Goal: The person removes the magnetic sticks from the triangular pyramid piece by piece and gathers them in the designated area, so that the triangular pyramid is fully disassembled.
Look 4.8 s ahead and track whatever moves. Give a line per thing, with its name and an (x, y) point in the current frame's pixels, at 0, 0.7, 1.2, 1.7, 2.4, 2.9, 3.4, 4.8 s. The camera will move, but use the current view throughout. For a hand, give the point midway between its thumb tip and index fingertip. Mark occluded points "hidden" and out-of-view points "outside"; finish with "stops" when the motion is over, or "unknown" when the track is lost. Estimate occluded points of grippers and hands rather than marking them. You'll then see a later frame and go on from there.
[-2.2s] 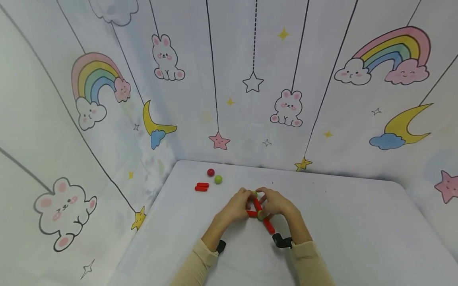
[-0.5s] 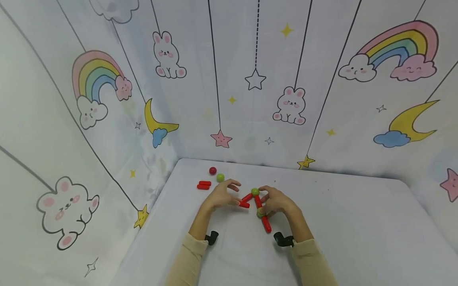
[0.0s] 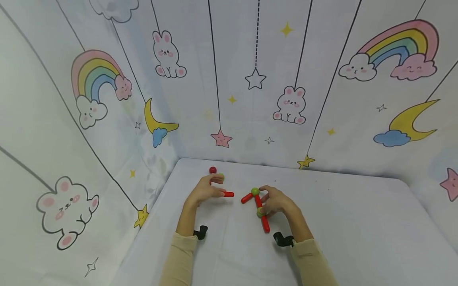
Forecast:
red magnetic stick: (228, 195) (212, 189) (202, 191) stops
red magnetic stick: (266, 225) (256, 215) (255, 215) stops
left hand: (225, 187) (207, 183) (196, 186) (196, 185) (196, 178) (210, 176) (238, 192) (251, 208)

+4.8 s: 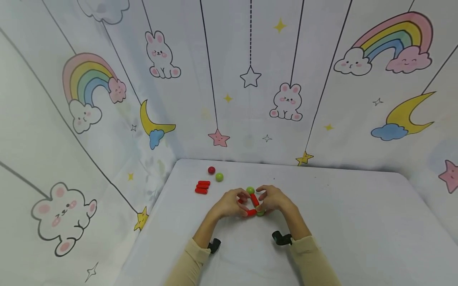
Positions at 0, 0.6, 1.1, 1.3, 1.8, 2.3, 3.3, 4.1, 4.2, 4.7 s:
red magnetic stick: (251, 213) (250, 211) (248, 211) (248, 212) (235, 204) (219, 195) (201, 196) stops
green magnetic ball: (260, 212) (259, 212) (258, 212) (258, 212) (258, 212) (257, 212) (257, 212) (257, 212) (257, 212) (250, 218)
left hand: (250, 207) (247, 203) (247, 204) (246, 205) (233, 198) (217, 187) (196, 189) (192, 189) (192, 188) (207, 180)

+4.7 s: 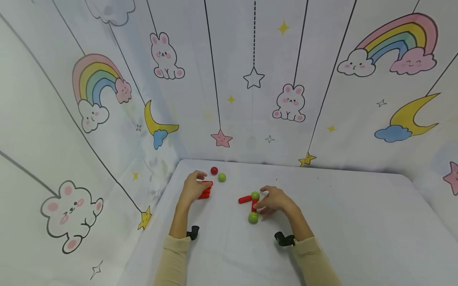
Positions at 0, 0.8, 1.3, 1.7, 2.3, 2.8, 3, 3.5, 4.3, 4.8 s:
red magnetic stick: (245, 199) (244, 199) (245, 200) (245, 203) (236, 200) (219, 195) (212, 195) (205, 197) stops
green magnetic ball: (253, 218) (249, 218) (249, 222) (251, 224) (251, 225) (251, 225) (250, 225) (250, 225) (247, 224) (238, 210)
green magnetic ball: (255, 195) (253, 197) (254, 200) (254, 202) (254, 202) (254, 202) (254, 202) (254, 202) (257, 204) (262, 208)
left hand: (210, 180) (242, 195) (243, 197) (243, 198) (233, 194) (216, 190) (209, 189) (200, 191) (197, 195) (211, 197)
right hand: (260, 200) (258, 188) (257, 192) (257, 193) (257, 193) (257, 193) (257, 193) (257, 193) (260, 193) (266, 194)

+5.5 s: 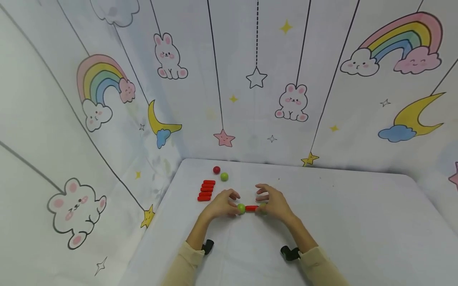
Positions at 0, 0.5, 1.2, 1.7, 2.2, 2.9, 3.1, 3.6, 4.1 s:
red magnetic stick: (251, 208) (251, 211) (250, 211) (250, 212) (249, 212) (260, 211) stops
green magnetic ball: (240, 208) (240, 210) (240, 211) (239, 210) (239, 210) (230, 199) (231, 196) (230, 184) (232, 178)
left hand: (241, 206) (244, 205) (242, 205) (241, 205) (241, 205) (233, 194) (232, 191) (230, 180) (233, 175)
right hand: (257, 199) (255, 202) (256, 204) (255, 204) (256, 205) (265, 204) stops

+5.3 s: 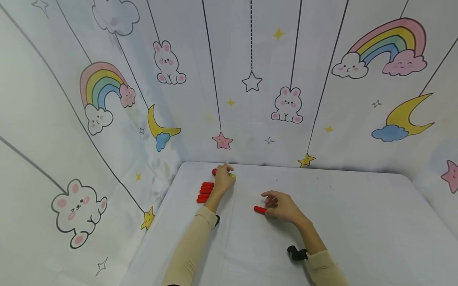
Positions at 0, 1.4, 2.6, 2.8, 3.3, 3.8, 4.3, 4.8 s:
red magnetic stick: (260, 210) (254, 211) (247, 211) (239, 208) (222, 202) (208, 202) (201, 202) (200, 204)
left hand: (233, 174) (242, 195) (245, 203) (237, 200) (221, 196) (205, 195) (197, 196) (196, 197)

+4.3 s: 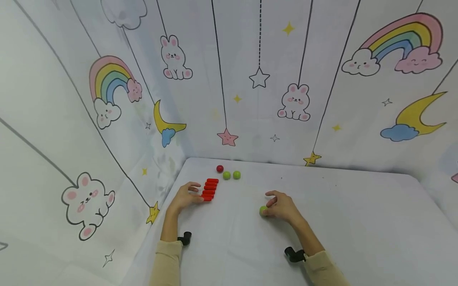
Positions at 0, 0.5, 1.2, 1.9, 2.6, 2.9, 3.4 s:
green magnetic ball: (263, 211) (263, 211) (262, 209) (255, 185) (250, 176) stops
left hand: (202, 193) (201, 193) (205, 186) (214, 187) stops
right hand: (266, 205) (266, 205) (264, 202) (256, 182) (250, 174) (249, 175) (257, 174)

